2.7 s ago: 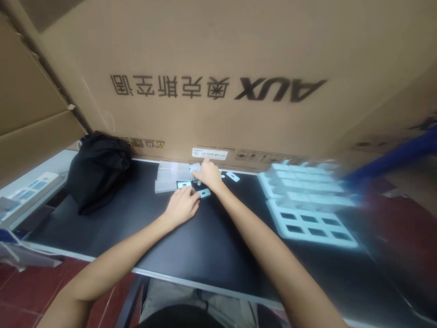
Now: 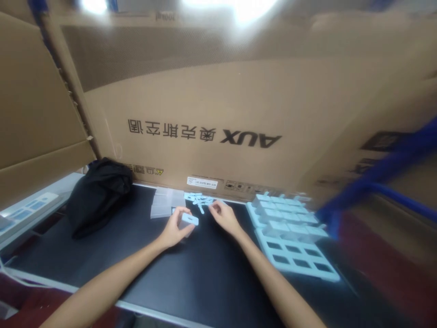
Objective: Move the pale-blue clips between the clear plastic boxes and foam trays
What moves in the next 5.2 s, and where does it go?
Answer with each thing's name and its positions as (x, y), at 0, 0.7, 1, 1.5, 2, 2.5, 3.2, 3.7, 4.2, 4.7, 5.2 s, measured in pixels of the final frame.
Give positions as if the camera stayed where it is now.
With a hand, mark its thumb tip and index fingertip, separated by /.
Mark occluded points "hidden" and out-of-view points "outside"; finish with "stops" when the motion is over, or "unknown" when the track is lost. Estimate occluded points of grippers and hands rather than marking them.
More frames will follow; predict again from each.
clear plastic box: (187, 225) (197, 232) (199, 233) (200, 235) (198, 237) (254, 250) (315, 249) (314, 253) (311, 244) stops
pale-blue slotted lid: (190, 219) (196, 223) (202, 224) (202, 226) (200, 229) (268, 237) (328, 242) stops
pale-blue clip stick: hidden (208, 203) (213, 203) (212, 221) (204, 219) hidden hidden hidden hidden hidden hidden
clear plastic box: (178, 202) (178, 202) (178, 202) (178, 202) (178, 202) (178, 202) (178, 202) (178, 202) (180, 203) (179, 200) (196, 220)
left hand: (194, 224)/(189, 215) (197, 233)/(195, 221) (199, 235)/(197, 224) (199, 237)/(198, 228) (200, 238)/(198, 230) (202, 239)/(201, 232) (201, 240)/(201, 242) (202, 240)/(201, 243) (183, 210)/(184, 203) (175, 206)/(177, 198) (198, 230)/(199, 211)
right hand: (210, 206)/(211, 210) (207, 209)/(204, 202) (213, 206)/(212, 208) (217, 221)/(209, 224) (208, 228)/(197, 219) (272, 242)/(257, 235) (329, 250)/(316, 239) (333, 253)/(323, 245) unknown

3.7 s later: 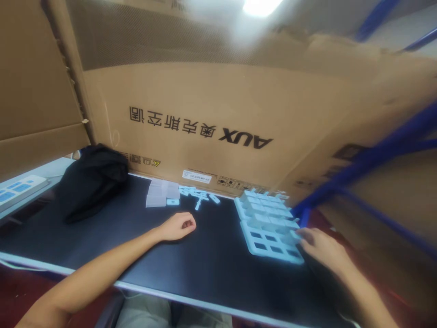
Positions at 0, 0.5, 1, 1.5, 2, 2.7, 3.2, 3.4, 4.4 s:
clear plastic box: (173, 193) (174, 194) (174, 191) (190, 210) (198, 214) (195, 217) (189, 223) (189, 224) (192, 222)
pale-blue slotted lid: (214, 198) (214, 198) (214, 198) (219, 202) (215, 206) (204, 215) (196, 221) (197, 223) (201, 222)
pale-blue clip stick: (198, 203) (198, 203) (198, 203) (198, 203) (198, 203) (198, 203) (200, 204) (202, 200) (218, 216)
left hand: (195, 227)/(194, 230) (179, 200)/(180, 193) (170, 196)/(172, 189) (193, 218)/(195, 201) (202, 224)/(205, 203) (201, 226)/(205, 203) (197, 230)/(202, 215) (197, 232)/(202, 217) (202, 238)/(202, 213)

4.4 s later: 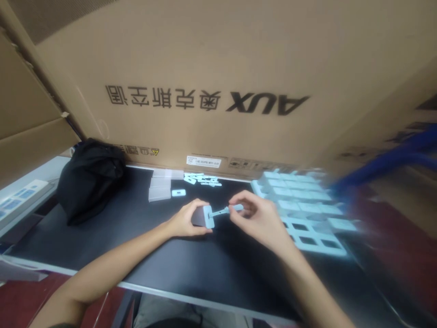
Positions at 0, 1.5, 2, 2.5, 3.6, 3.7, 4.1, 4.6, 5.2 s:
clear plastic box: (199, 217) (306, 223) (303, 222) (311, 223) hidden hidden hidden hidden hidden
pale-blue slotted lid: (208, 217) (318, 219) (319, 218) (323, 220) stops
clear plastic box: (178, 175) (178, 175) (178, 175) (178, 173) (184, 174) (183, 176) (177, 176) (193, 170) (224, 213)
left hand: (210, 235)/(209, 206) (210, 227)/(212, 227) (199, 195)/(200, 193) (180, 173)/(178, 169) (183, 179)/(182, 169) (179, 177)/(178, 169) (160, 182)/(161, 177) (158, 176)/(158, 175) (160, 199)/(162, 195)
right hand: (229, 210)/(232, 207) (321, 224)/(310, 215) (319, 218)/(315, 210) (240, 207)/(236, 202) (197, 187)/(198, 182) (195, 185)/(194, 177) (184, 182)/(181, 172) (199, 179)/(198, 168) (224, 211)/(229, 211)

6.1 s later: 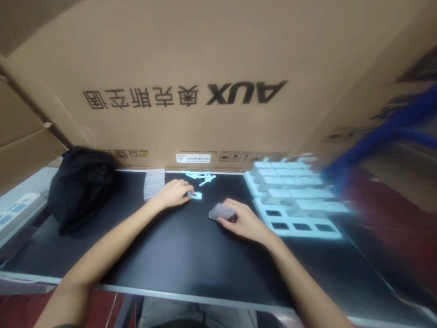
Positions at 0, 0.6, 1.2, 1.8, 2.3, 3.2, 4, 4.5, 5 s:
clear plastic box: (222, 212) (217, 213) (217, 212) (198, 205) (194, 207) (196, 209) (199, 211) (277, 207) (280, 211)
pale-blue slotted lid: (195, 195) (201, 210) (201, 207) (191, 193) (194, 199) (198, 201) (202, 204) (292, 201) (297, 207)
left hand: (189, 197)/(190, 196) (202, 215)/(199, 202) (203, 213)/(199, 205) (193, 203)/(192, 193) (195, 208)/(189, 196) (197, 212)/(192, 197) (199, 217)/(192, 202) (170, 196)/(173, 186) (157, 194)/(158, 183)
right hand: (220, 218)/(223, 218) (212, 218)/(216, 208) (206, 213)/(215, 209) (198, 197)/(198, 194) (217, 182)/(213, 182) (214, 177)/(212, 178) (200, 210)/(193, 204) (288, 207)/(281, 200) (289, 207)/(282, 205)

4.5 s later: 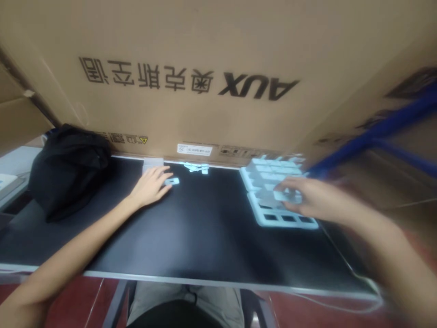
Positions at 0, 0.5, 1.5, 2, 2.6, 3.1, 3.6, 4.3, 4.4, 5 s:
clear plastic box: (153, 183) (153, 183) (153, 183) (153, 183) (150, 185) (154, 189) (193, 192) (193, 196) (194, 196) (189, 204)
pale-blue slotted lid: (173, 181) (173, 181) (172, 181) (190, 194) (187, 196) (199, 199) (209, 194) (205, 194) (205, 194) (195, 203)
left hand: (171, 185)/(173, 175) (156, 183)/(156, 171) (165, 187)/(167, 183) (186, 198)/(184, 197) (153, 193)/(157, 189) (150, 198)/(152, 193) (193, 204)/(186, 181) (201, 205)/(203, 182) (201, 206)/(205, 182) (200, 212)/(204, 197)
right hand: (285, 200)/(278, 193) (283, 200)/(276, 198) (205, 174)/(204, 171) (208, 180)/(204, 181) (194, 200)/(190, 198) (205, 200)/(205, 203) (210, 198)/(214, 202) (208, 191)/(208, 205) (208, 191)/(208, 206) (198, 202)/(200, 218)

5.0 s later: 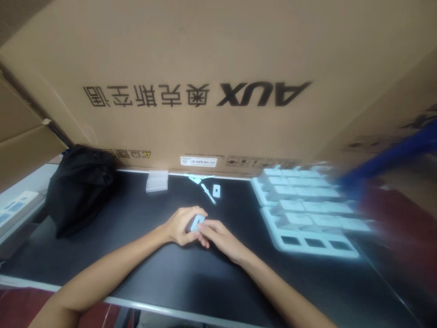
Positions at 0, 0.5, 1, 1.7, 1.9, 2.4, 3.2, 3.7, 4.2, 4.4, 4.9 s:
clear plastic box: (190, 223) (190, 224) (187, 221) (194, 225) (196, 231) (325, 243) (341, 244) (345, 249) (344, 247) (344, 246) (337, 248)
pale-blue slotted lid: (197, 223) (196, 223) (191, 218) (198, 223) (203, 228) (354, 244) (364, 240) (373, 250) (372, 247) (372, 245) (367, 246)
pale-blue clip stick: (208, 193) (204, 187) (207, 198) (204, 216) (213, 226) hidden hidden hidden hidden hidden hidden
left hand: (201, 235)/(207, 216) (200, 231)/(206, 215) (194, 222)/(200, 211) (209, 235)/(199, 210) (212, 240)/(204, 218) (196, 212)/(197, 204) (173, 190)/(172, 186) (172, 190)/(172, 188) (170, 189)/(170, 188) (170, 189)/(170, 188) (157, 189)/(154, 183)
right hand: (198, 225)/(202, 241) (206, 192)/(205, 190) (206, 191)/(205, 191) (202, 217)/(207, 220) (205, 229)/(209, 225) (355, 248)/(343, 234) (364, 244)/(346, 226) (347, 253)/(340, 229) unknown

